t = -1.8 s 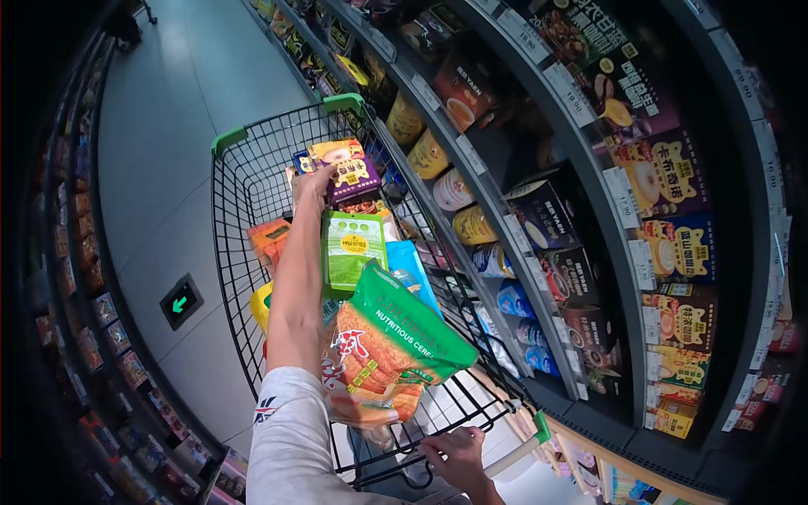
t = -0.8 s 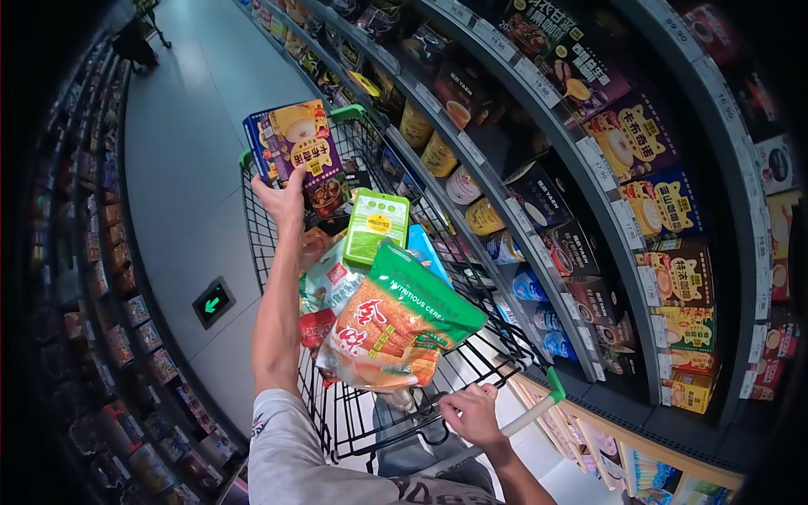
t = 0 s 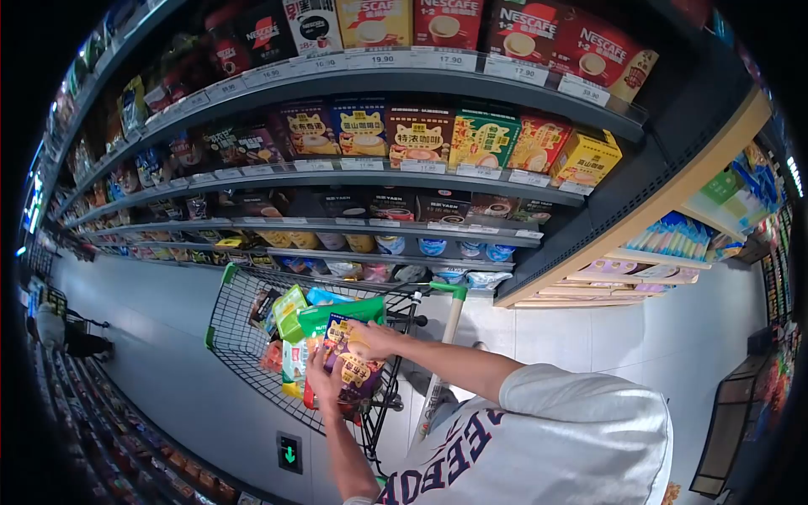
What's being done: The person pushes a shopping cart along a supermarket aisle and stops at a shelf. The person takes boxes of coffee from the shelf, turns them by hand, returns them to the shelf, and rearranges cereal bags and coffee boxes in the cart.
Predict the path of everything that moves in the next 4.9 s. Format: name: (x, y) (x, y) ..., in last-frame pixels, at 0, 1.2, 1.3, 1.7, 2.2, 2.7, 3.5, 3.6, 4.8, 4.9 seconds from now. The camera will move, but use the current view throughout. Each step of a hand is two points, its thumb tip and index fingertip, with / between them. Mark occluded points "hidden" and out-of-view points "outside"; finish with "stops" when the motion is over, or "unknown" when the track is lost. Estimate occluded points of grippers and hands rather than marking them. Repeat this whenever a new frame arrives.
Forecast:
purple cappuccino coffee box: (352, 366) (349, 318) (349, 321) (353, 314) (333, 240) (313, 149) (307, 137) (307, 136) (300, 137) (300, 139)
blue and yellow coffee box: (337, 331) (360, 371) (360, 371) (360, 371) (360, 371) (360, 371) (278, 314) stops
left hand: (339, 361)/(324, 348) (340, 359)/(315, 339) (337, 360)/(313, 339) (332, 351)/(311, 328) (301, 273)/(294, 258) (293, 294)/(275, 287) (287, 338)/(264, 337) (282, 334)/(258, 333) (266, 321)/(260, 313) (266, 320)/(260, 313)
right hand: (362, 359)/(349, 320) (384, 317)/(376, 299) (382, 324)/(375, 304) (377, 318)/(373, 306) (356, 237)/(355, 231) (337, 154)/(344, 141) (324, 142)/(334, 130) (324, 142)/(334, 131) (291, 136)/(299, 103) (290, 137)/(300, 104)

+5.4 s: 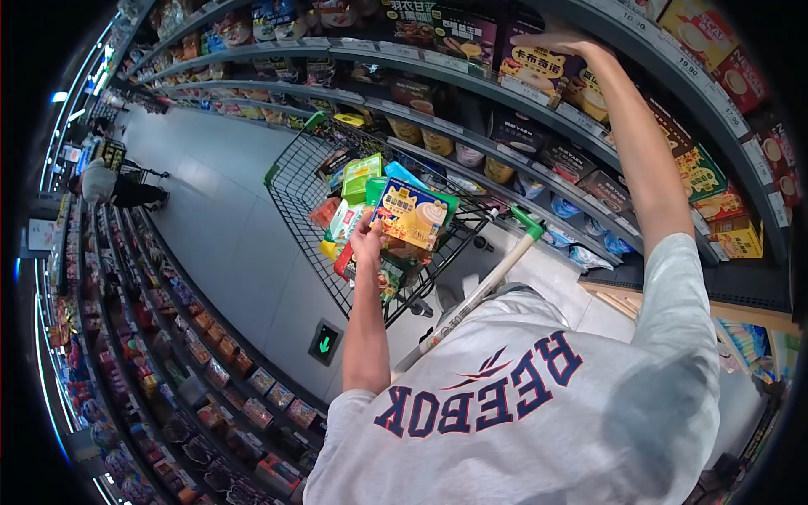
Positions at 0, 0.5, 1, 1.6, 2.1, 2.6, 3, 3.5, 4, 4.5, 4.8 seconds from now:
blue and yellow coffee box: (412, 213) (446, 192) (517, 180) (542, 179) (555, 191) (579, 216) (585, 199) (572, 173) (590, 172) stops
left hand: (378, 219)/(374, 213) (401, 218)/(401, 206) (455, 204)/(452, 191) (465, 191)/(465, 176) (482, 188)/(477, 169) (514, 195)/(516, 179) (510, 178)/(511, 160) (504, 184)/(503, 169) (516, 193)/(516, 174) (522, 207)/(527, 189) (529, 219)/(531, 193)
right hand: (521, 39)/outside (483, 187)/(498, 167) (551, 185)/(544, 176) (570, 189)/(562, 185) (578, 204)/(580, 182) (576, 201)/(573, 160) (585, 187)/(589, 144) (602, 181)/(604, 158) (621, 173)/(618, 158) (623, 169)/(623, 151) (614, 179)/(621, 148)

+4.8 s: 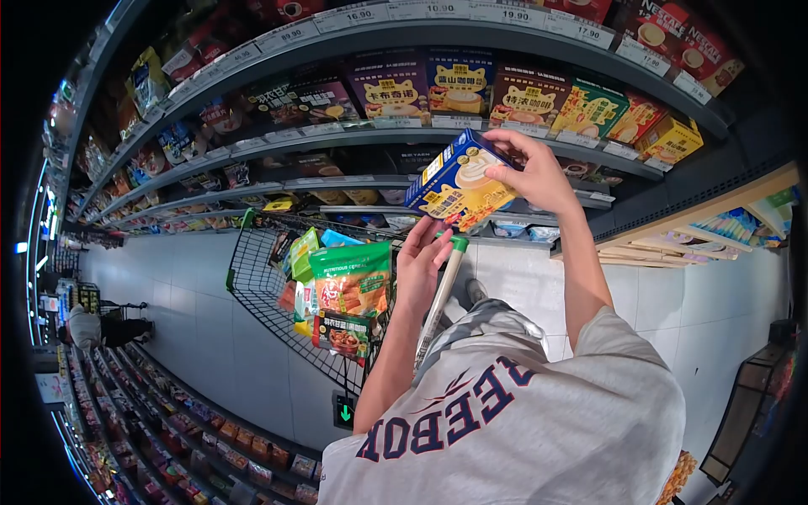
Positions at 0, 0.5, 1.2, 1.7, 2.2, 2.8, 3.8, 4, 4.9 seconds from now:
blue and yellow coffee box: (463, 182) (449, 161) (448, 162) (459, 196) (449, 201) (448, 200) (452, 198) (456, 201) (428, 221)
left hand: (436, 242)/(430, 217) (430, 231)/(420, 211) (420, 178)/(407, 155) (432, 208)/(421, 184) (425, 222)/(410, 199) (423, 221)/(410, 197) (423, 221)/(405, 193) (433, 226)/(409, 193) (419, 233)/(456, 227)
right hand: (490, 170)/(487, 135) (491, 151)/(502, 108) (483, 180)/(493, 171) (489, 193)/(495, 173) (478, 200)/(481, 174) (476, 189)/(479, 153) (477, 191)/(475, 152) (479, 185)/(481, 146) (463, 197)/(460, 153)

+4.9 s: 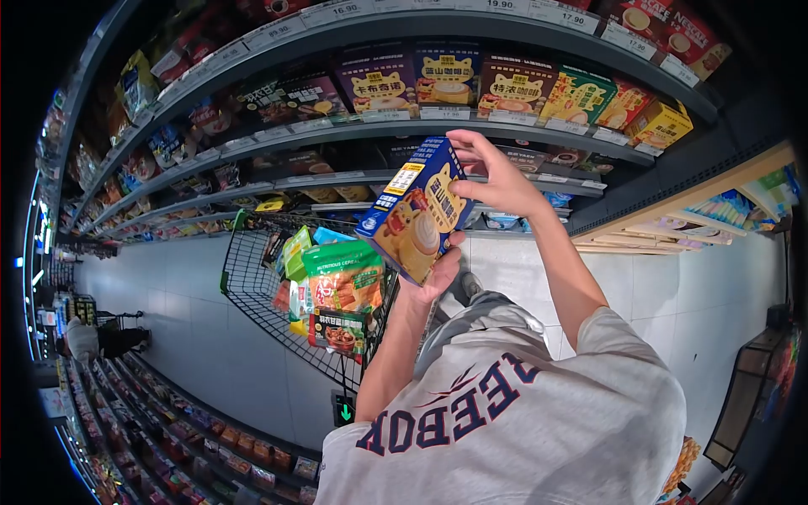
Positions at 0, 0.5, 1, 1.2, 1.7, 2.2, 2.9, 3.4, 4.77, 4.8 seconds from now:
blue and yellow coffee box: (419, 210) (439, 188) (442, 105) (443, 78) (438, 83) (439, 81) (431, 80) (450, 72) (442, 82) (443, 83)
left hand: (410, 222)/(448, 215) (398, 223)/(424, 206) (409, 227)/(411, 208) (407, 235)/(408, 216) (405, 226)/(393, 207) (378, 101)/(395, 53) (371, 102)/(383, 57) (373, 102)/(383, 57) (378, 69)/(366, 36) (378, 64)/(365, 33)
right hand: (453, 184)/(449, 141) (453, 168)/(449, 137) (483, 109)/(469, 76) (480, 75)/(460, 45) (460, 73)/(437, 49) (467, 75)/(438, 50) (465, 80)/(433, 58) (488, 72)/(465, 45) (430, 75)/(438, 27) (429, 76)/(437, 26)

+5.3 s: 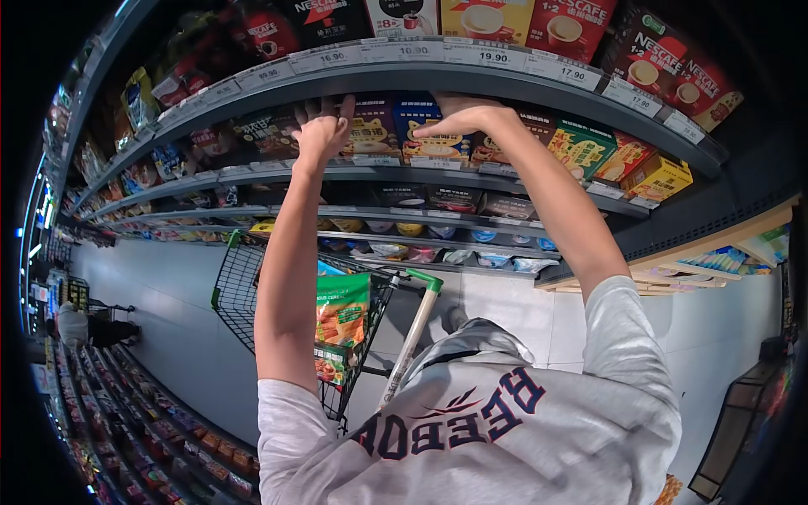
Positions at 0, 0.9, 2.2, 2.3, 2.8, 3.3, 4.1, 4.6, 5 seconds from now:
black YAEN coconut latte box: (266, 275) (266, 275) (266, 275) (266, 275) (269, 277) (276, 272) (247, 286) (340, 287) (437, 281)
wire shopping cart with green corners: (321, 326) (321, 326) (297, 326) (298, 324) (298, 317) (302, 306) (311, 315) (304, 318) (304, 318)

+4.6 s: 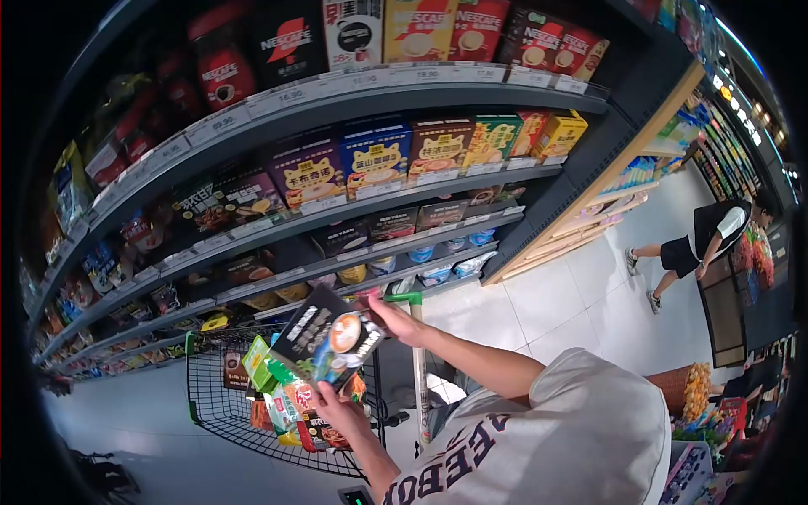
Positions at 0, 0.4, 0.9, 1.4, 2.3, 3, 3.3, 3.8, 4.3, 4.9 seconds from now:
black YAEN coconut latte box: (327, 341) (420, 292) (426, 277) (434, 255) (470, 269) (457, 299) (462, 297) (493, 309) (507, 298) (517, 290)
left hand: (319, 384)/(313, 374) (389, 336)/(371, 317) (407, 321)/(389, 302) (407, 301)/(396, 283) (457, 313)/(436, 292) (444, 340)/(430, 328) (449, 339)/(436, 325) (475, 342)/(465, 326) (487, 321)/(474, 306) (513, 314)/(501, 307)
right hand: (371, 295)/(355, 309) (459, 273)/(449, 260) (477, 252)/(464, 242) (485, 229)/(479, 217) (518, 243)/(509, 236) (495, 277)/(488, 273) (501, 272)/(494, 269) (525, 276)/(517, 268) (532, 280)/(524, 273) (527, 264)/(511, 257)

